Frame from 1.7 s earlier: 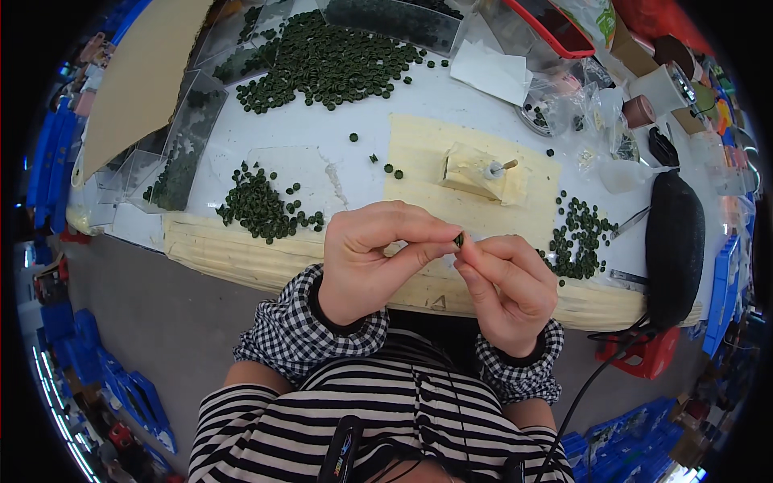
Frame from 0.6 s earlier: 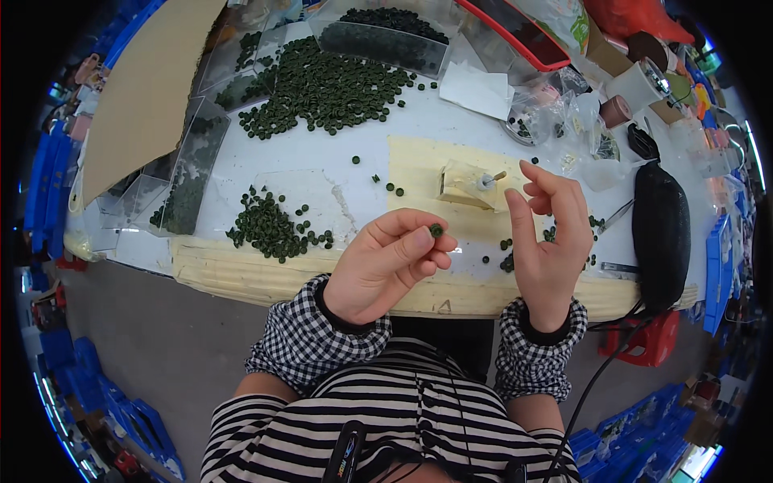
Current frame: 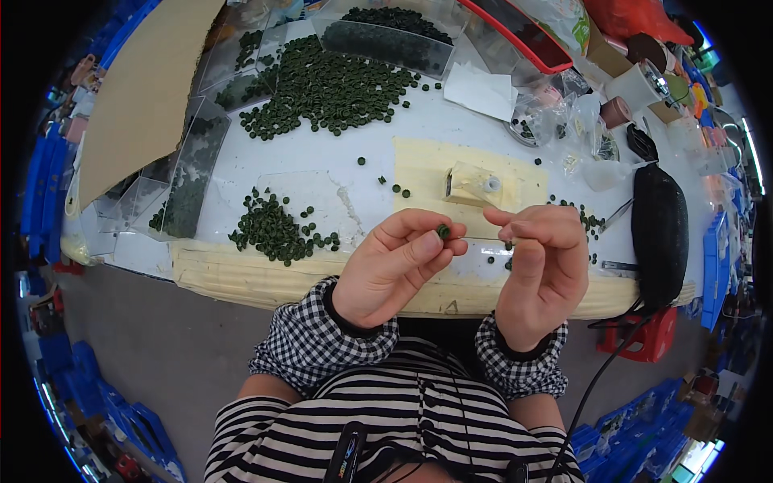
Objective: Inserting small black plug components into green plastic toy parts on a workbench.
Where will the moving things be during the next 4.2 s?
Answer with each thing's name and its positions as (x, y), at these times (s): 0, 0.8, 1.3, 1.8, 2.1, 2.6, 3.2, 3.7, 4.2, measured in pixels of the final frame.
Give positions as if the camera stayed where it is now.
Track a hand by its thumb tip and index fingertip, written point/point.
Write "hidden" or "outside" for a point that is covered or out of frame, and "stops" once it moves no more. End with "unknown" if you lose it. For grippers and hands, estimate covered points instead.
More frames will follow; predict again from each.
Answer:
thin applicator stick: (498, 237) (473, 233) (502, 183) stops
small green toy part: (443, 231) (442, 229) (441, 225) (441, 226) (443, 227) (445, 229) (446, 230) (418, 212) (394, 202)
left hand: (421, 238)/(438, 217) (419, 236)/(439, 217) (429, 236)/(432, 216) (430, 237)/(433, 217) (433, 239)/(436, 215) (435, 242)/(440, 225) (435, 243)/(441, 224) (406, 223)/(411, 204) (417, 261)/(414, 240)
right hand: (510, 239)/(515, 226) (489, 238)/(495, 225) (510, 185)/(520, 183) (502, 193)/(514, 174) (458, 249)/(460, 222) (447, 255)/(450, 223) (447, 255)/(449, 228) (475, 240)/(485, 211) (488, 233)/(495, 210)

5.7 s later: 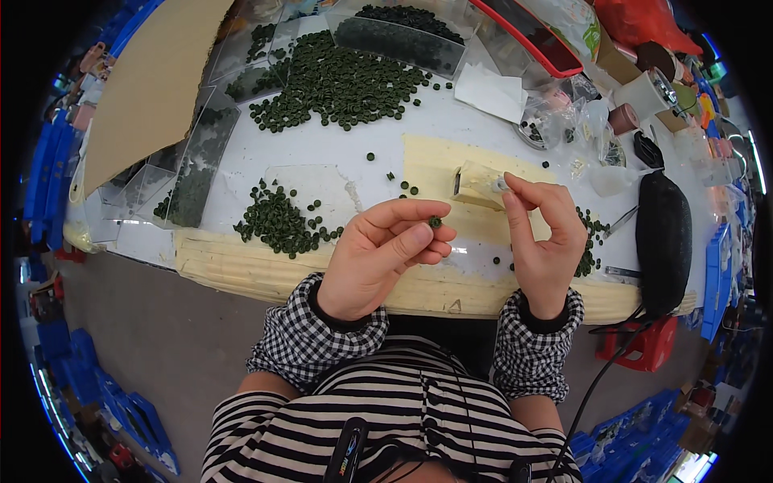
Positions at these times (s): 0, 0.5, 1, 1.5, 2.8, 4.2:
thin applicator stick: (505, 184) (527, 221) (470, 233) (468, 230) (513, 188) (513, 188)
small green toy part: (435, 222) (435, 229) (441, 238) stops
left hand: (418, 228)/(439, 206) (414, 229)/(439, 218) (418, 226)/(447, 230) (418, 225)/(445, 226) (428, 250)/(436, 225) (428, 247)/(436, 225)
right hand: (509, 198)/(512, 183) (545, 221)/(557, 214) (493, 224)/(492, 214) (484, 222)/(486, 215) (445, 263)/(444, 234) (454, 259)/(453, 229)

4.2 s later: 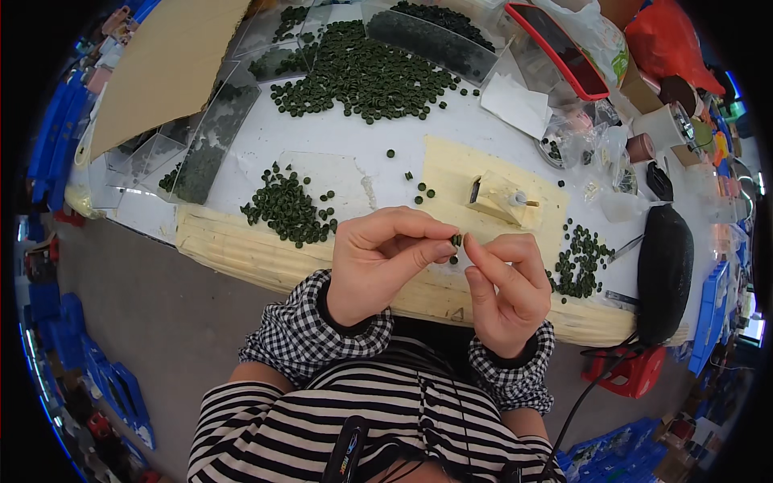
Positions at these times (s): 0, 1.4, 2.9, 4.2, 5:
thin applicator stick: (530, 203) (530, 203) (530, 203) (500, 235) (502, 226)
small green toy part: (457, 240) (453, 234) (411, 203) stops
left hand: (440, 252)/(451, 231) (435, 236)/(451, 222) (432, 260)/(460, 244) (439, 226)/(466, 213) (440, 225)/(465, 212)
right hand: (464, 266)/(468, 237) (464, 266)/(469, 240) (498, 257)/(507, 232) (514, 232)/(519, 222) (529, 224)/(533, 217)

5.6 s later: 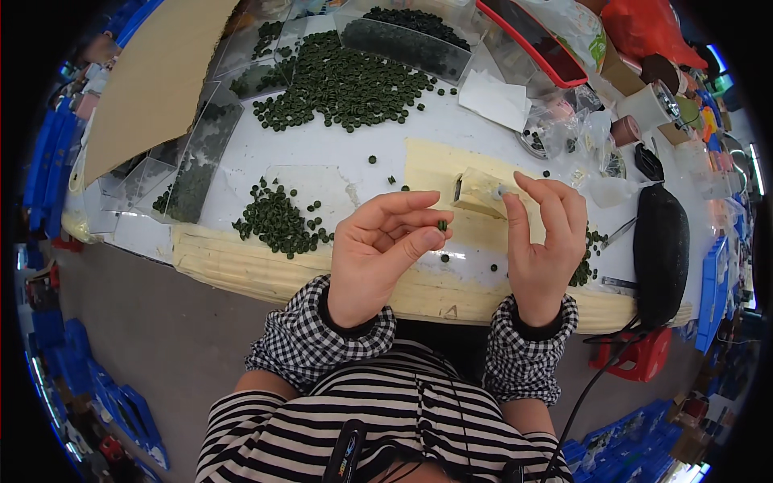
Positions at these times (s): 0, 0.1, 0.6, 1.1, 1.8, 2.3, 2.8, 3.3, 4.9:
thin applicator stick: (507, 192) (512, 197) (512, 197) (512, 197) (512, 197) (512, 197) (512, 197) (512, 197) (481, 237)
small green toy part: (442, 225) (442, 225) (446, 234) (447, 239) (448, 242) (450, 241) (451, 241) hidden (403, 209)
small green toy part: (444, 257) (444, 257) (444, 257) (444, 257) (444, 257) (444, 257) (444, 257) (444, 257) (444, 236)
left hand: (434, 238)/(432, 195) (431, 236)/(431, 199) (432, 248)/(436, 217) (433, 250)/(441, 232) stops
right hand: (513, 197)/(526, 182) (512, 214)/(524, 195) (453, 261)/(452, 231) (448, 266)/(448, 237) (451, 266)/(450, 237) (453, 264)/(455, 237) (455, 263)/(455, 236) (490, 247)/(497, 221) (507, 233)/(501, 222)

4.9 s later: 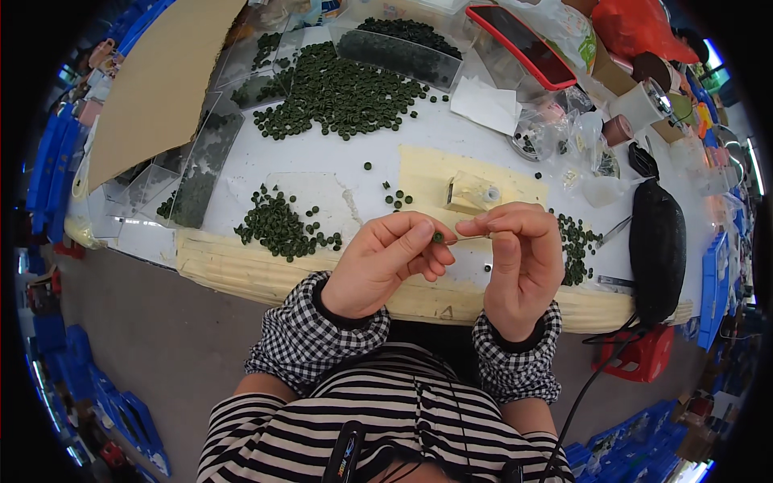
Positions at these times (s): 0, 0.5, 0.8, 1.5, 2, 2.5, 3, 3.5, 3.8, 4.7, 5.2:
thin applicator stick: (472, 237) (465, 237) (463, 236) (507, 193) stops
small green toy part: (437, 237) (440, 242) (439, 243) (438, 245) (439, 246) (454, 236) (449, 236) (446, 234) (448, 237) (446, 233) (446, 231)
right hand: (496, 231)/(491, 221) (481, 230)/(482, 222) (478, 231)/(479, 223) (525, 193)/(530, 190) (452, 256)/(457, 231) (456, 245)/(462, 229) (455, 243)/(458, 226) (456, 245)/(460, 228) (456, 246)/(461, 231) (456, 247)/(457, 226) (454, 251)/(453, 226)

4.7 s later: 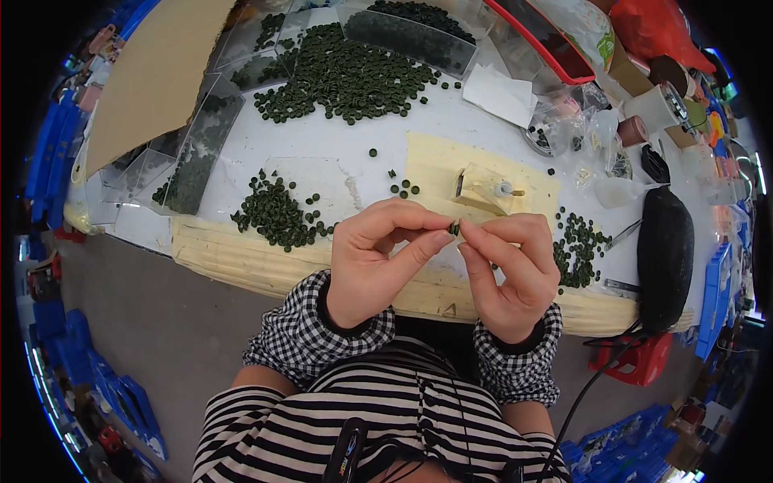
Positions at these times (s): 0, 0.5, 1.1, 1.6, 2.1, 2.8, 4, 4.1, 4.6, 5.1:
small green toy part: (454, 228) (454, 226) (453, 226) (453, 227) (390, 196) (384, 177) hidden hidden hidden hidden
left hand: (441, 243)/(446, 223) (440, 241)/(445, 220) (438, 238)/(446, 220) (435, 235)/(445, 220) (378, 198)/(384, 186) (358, 170)/(383, 133) (382, 134)/(392, 121) (380, 126)/(391, 113) (410, 134)/(414, 128) (334, 184)/(330, 173)

